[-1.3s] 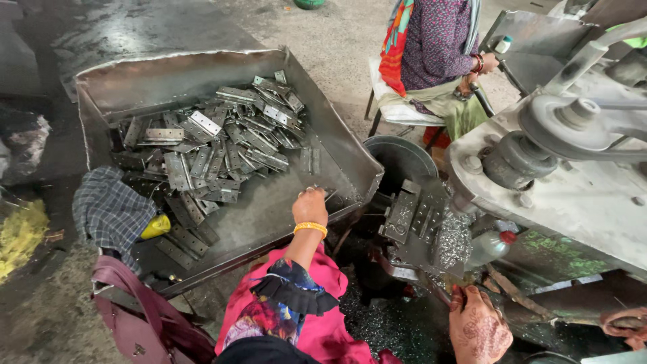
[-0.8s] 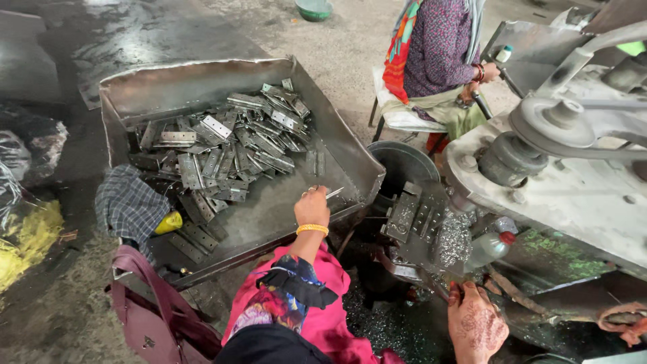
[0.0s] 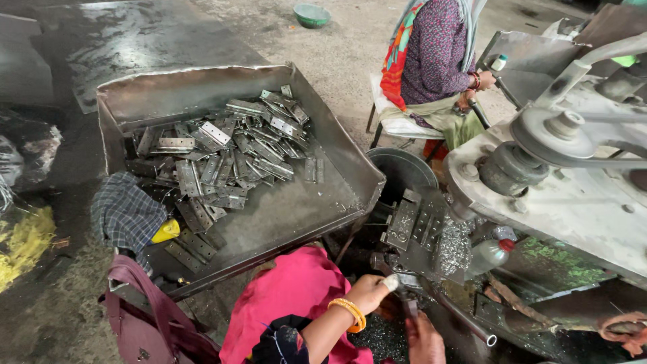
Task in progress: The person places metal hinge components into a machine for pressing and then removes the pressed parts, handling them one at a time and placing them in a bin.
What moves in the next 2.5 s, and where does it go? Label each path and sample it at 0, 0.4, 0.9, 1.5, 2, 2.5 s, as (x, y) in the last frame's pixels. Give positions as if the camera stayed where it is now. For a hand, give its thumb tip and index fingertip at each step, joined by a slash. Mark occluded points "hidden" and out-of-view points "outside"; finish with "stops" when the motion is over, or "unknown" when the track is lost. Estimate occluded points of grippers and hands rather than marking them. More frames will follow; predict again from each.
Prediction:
metal hinge: (404, 298) (413, 302) (418, 296) (412, 309) (381, 276) (393, 283)
left hand: (396, 282)/(394, 290) (408, 315)/(416, 306) (410, 305)/(413, 293) (407, 321)/(413, 298) (372, 275)/(376, 271) (383, 284)/(382, 278)
right hand: (402, 320)/(411, 301) (414, 321)/(405, 308) (412, 330)/(413, 301) (424, 329)/(431, 306) (453, 307)/(462, 297) (443, 300)/(449, 290)

